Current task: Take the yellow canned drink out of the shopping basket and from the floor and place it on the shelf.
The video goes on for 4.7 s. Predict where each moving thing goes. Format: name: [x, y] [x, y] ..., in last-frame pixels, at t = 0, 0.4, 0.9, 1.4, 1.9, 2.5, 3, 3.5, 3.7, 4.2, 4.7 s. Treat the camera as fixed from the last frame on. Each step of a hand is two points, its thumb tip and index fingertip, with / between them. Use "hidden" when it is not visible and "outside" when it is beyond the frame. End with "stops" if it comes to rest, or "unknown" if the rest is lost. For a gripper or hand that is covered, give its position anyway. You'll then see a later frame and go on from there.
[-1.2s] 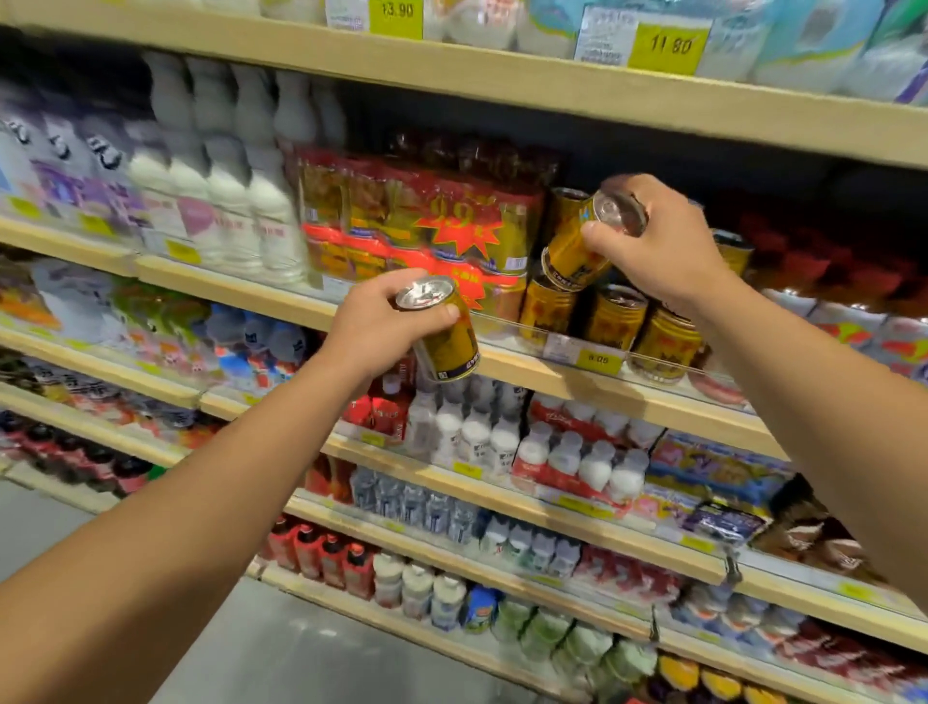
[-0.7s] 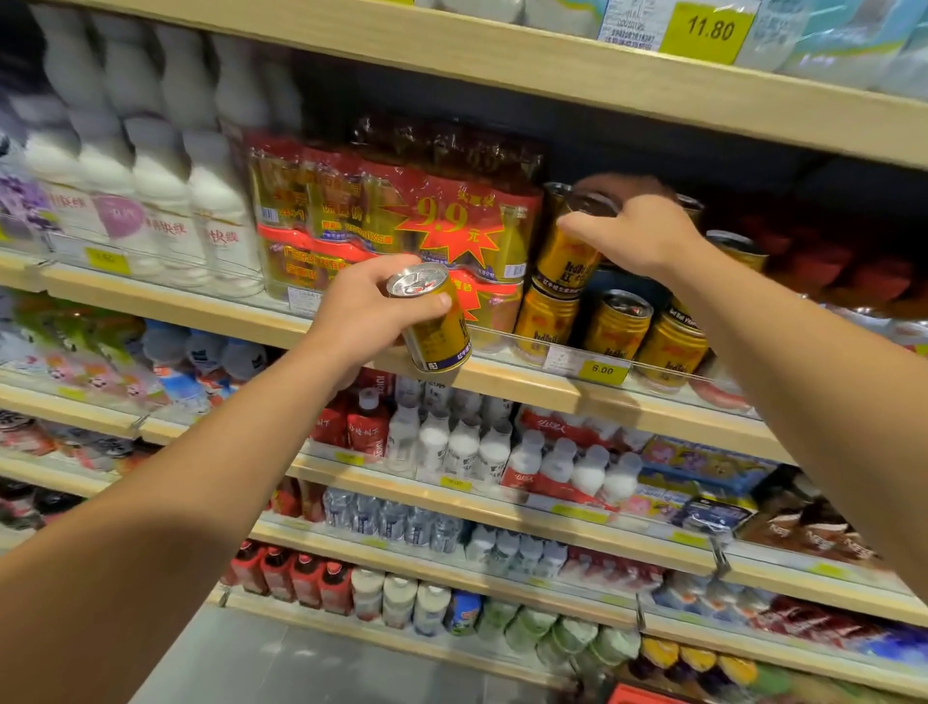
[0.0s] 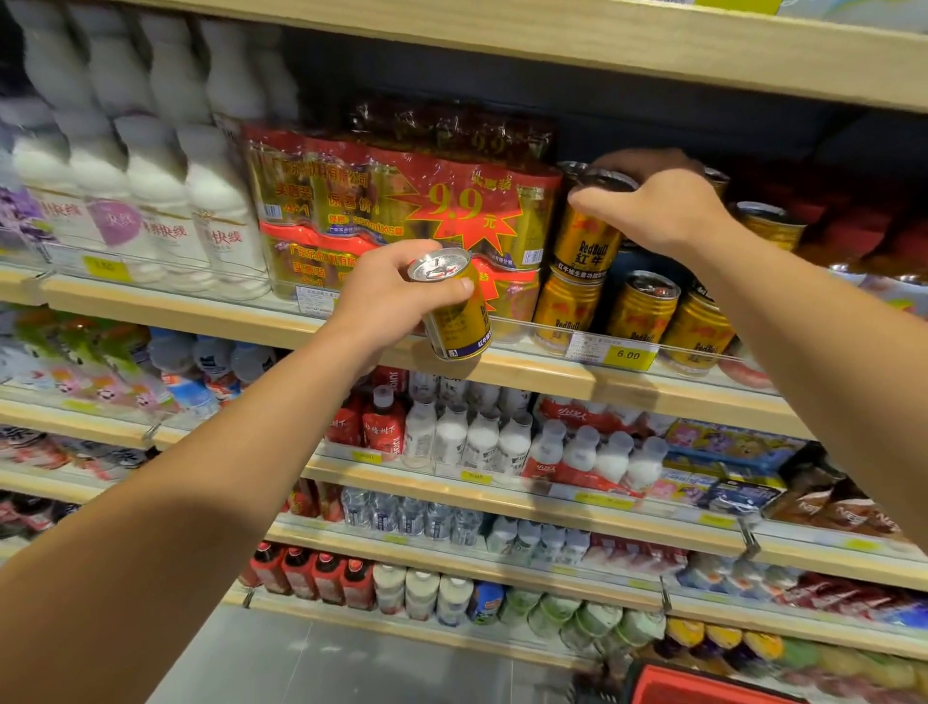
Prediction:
yellow Red Bull can: [590, 229] [589, 237] [586, 252] stops
yellow Red Bull can: [451, 305] [459, 309] [460, 308] [497, 296] [689, 234] [684, 241] [665, 249] [670, 249] [677, 249] [675, 249] [686, 248]
left hand: [468, 284]/[452, 253] [481, 285]/[463, 257] [482, 285]/[459, 252] [527, 276]/[505, 244] [740, 225]/[704, 159] [737, 230]/[675, 201] [708, 225]/[657, 203] [700, 234]/[668, 198] [729, 229]/[700, 185] [715, 229]/[713, 180] [729, 227]/[711, 164]
right hand: [572, 187]/[581, 182] [565, 193]/[581, 177] [582, 234]/[610, 168] [609, 230]/[650, 159] [735, 246]/[765, 208] [754, 254]/[766, 208] [750, 267]/[759, 212] [746, 272]/[759, 217] [747, 272]/[758, 219] [746, 271]/[758, 214] [759, 263]/[771, 204]

